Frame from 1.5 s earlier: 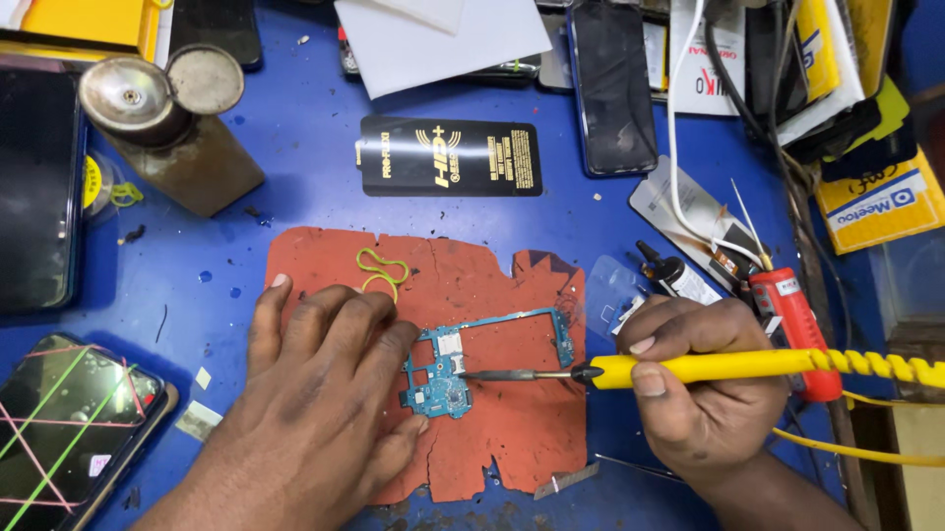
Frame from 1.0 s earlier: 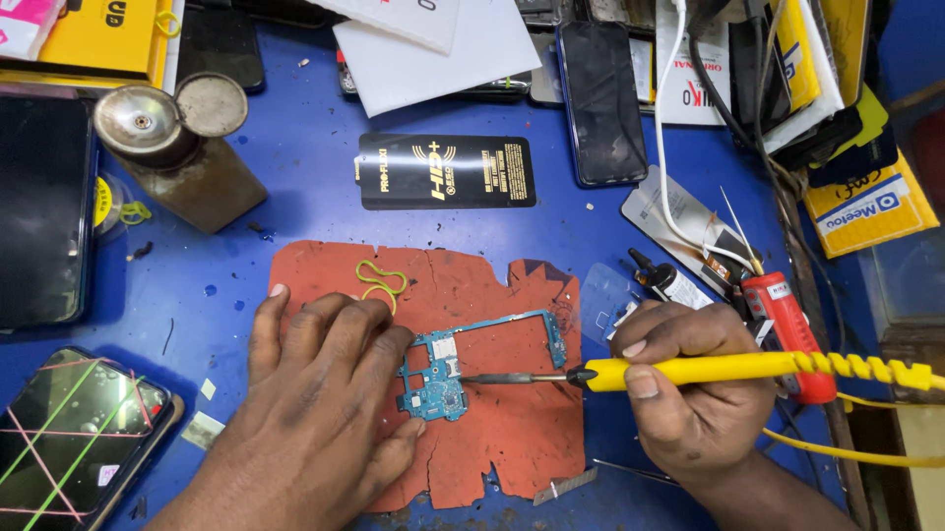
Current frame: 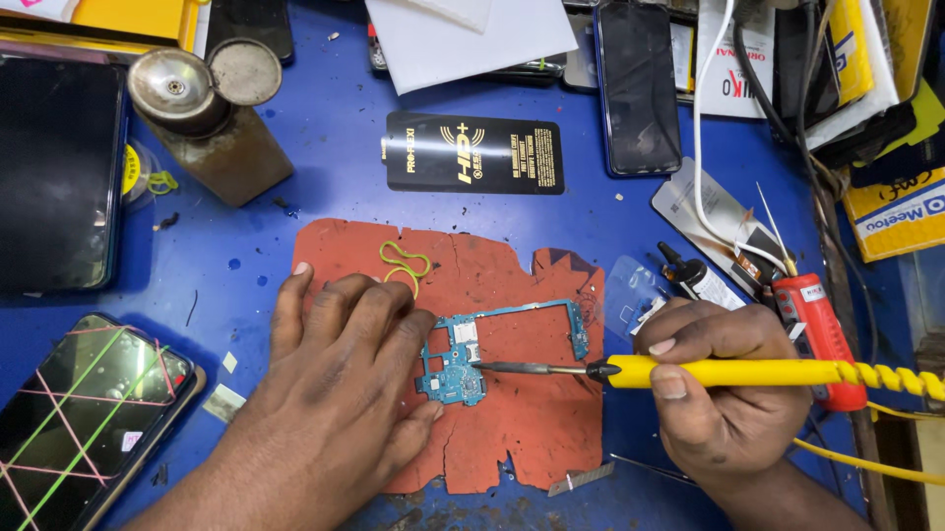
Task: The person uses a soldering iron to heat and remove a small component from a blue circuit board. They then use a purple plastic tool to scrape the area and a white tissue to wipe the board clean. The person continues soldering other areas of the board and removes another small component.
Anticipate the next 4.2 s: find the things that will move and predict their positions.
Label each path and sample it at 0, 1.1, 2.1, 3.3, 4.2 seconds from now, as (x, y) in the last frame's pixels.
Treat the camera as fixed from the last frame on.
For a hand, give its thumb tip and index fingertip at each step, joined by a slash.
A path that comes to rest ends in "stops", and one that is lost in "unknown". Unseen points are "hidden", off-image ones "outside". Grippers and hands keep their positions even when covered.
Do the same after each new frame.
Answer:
yellow soldering iron: (706, 373) (697, 382) (695, 387) stops
right hand: (660, 363)/(681, 347) (634, 375)/(656, 356) (638, 378)/(659, 355) (630, 380)/(653, 361) (640, 379)/(661, 355)

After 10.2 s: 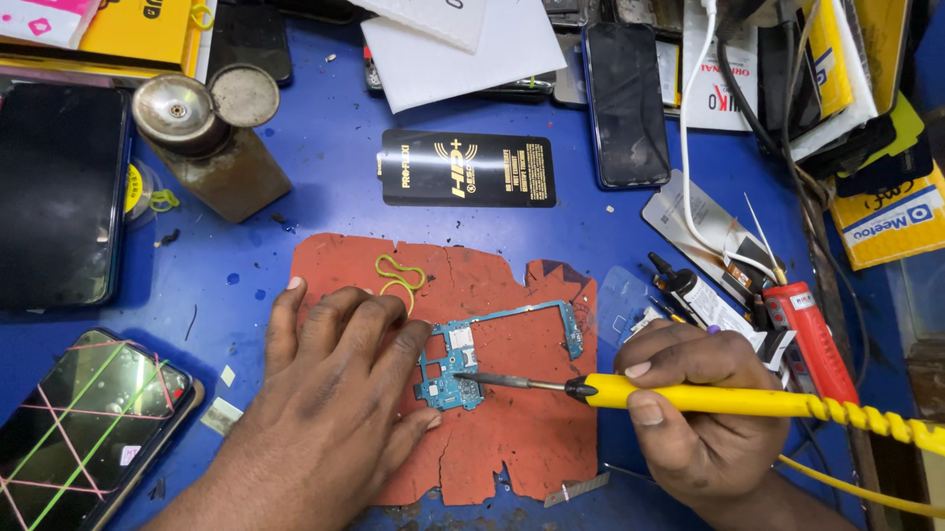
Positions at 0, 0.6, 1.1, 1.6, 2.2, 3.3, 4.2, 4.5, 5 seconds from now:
yellow soldering iron: (688, 398) (688, 402) (685, 406) (697, 412) (690, 442) (689, 442) (680, 436) (682, 434) (676, 439)
left hand: (428, 424)/(415, 335) (431, 426)/(417, 334) (434, 429)/(421, 332) (431, 431)/(427, 333) (418, 409)/(422, 337) (419, 403)/(425, 333) stops
right hand: (638, 388)/(654, 366) (640, 394)/(658, 369) (649, 398)/(666, 373) (665, 408)/(676, 380) (654, 429)/(676, 397) (653, 435)/(672, 402) (631, 429)/(641, 402) (636, 429)/(654, 403) (630, 434)/(638, 403)

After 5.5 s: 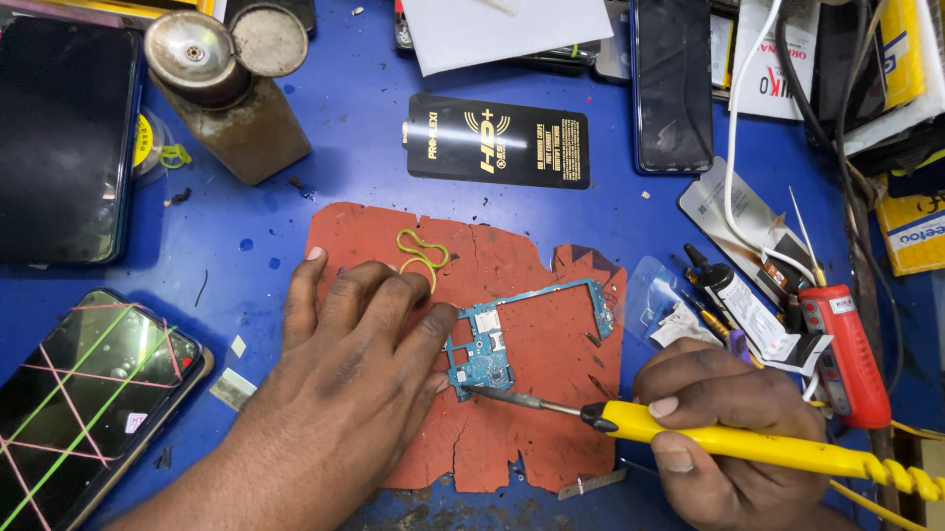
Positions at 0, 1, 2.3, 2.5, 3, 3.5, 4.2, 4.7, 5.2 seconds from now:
yellow soldering iron: (707, 440) (705, 438) (707, 438) (705, 437) (704, 438) (705, 439) (764, 451) (761, 452) (751, 447)
blue circuit board: (486, 348) (484, 347) (482, 346) (481, 346) (481, 346) (485, 348) (485, 379) (480, 376) (468, 366)
left hand: (438, 387)/(441, 310) (442, 383)/(447, 303) (437, 380)/(440, 308) (435, 382)/(439, 309) (431, 381)/(431, 316) (434, 389)/(437, 312) (452, 426)/(492, 347) (475, 437)/(452, 358) (452, 426)/(431, 348)
right hand: (663, 431)/(680, 400) (650, 432)/(662, 402) (656, 431)/(672, 404) (645, 422)/(663, 397) (644, 422)/(661, 398) (657, 426)/(672, 400) (744, 443)/(758, 412) (746, 444)/(756, 412) (709, 433)/(724, 407)

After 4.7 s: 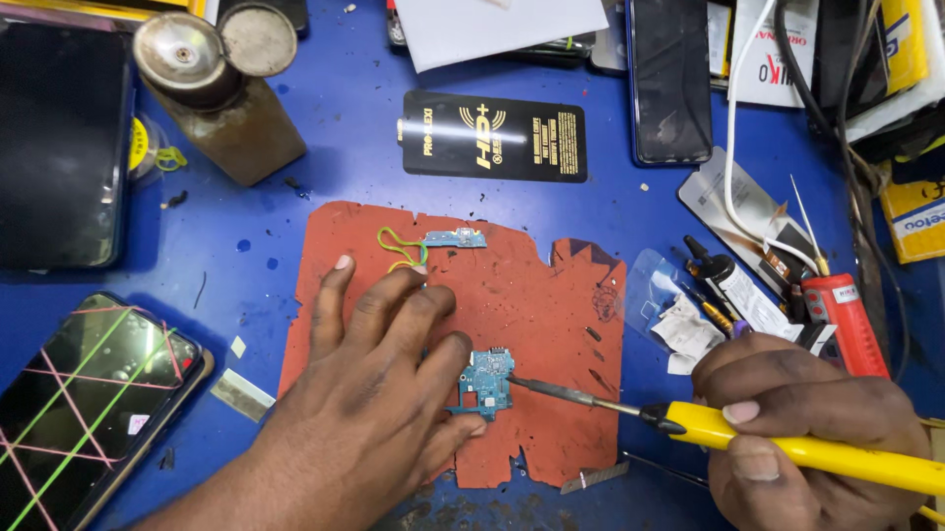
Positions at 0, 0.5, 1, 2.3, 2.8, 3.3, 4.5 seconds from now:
yellow soldering iron: (763, 444) (753, 439) (745, 428) (740, 425) (736, 419) stops
blue circuit board: (481, 373) (469, 363) (469, 361) stops
left hand: (477, 434)/(452, 355) (454, 423)/(431, 345) (457, 428)/(431, 350) (451, 423)/(430, 342) stops
right hand: (748, 436)/(758, 404) (711, 426)/(725, 400) (702, 412)/(721, 385) (692, 411)/(708, 383) (684, 398)/(701, 379) stops

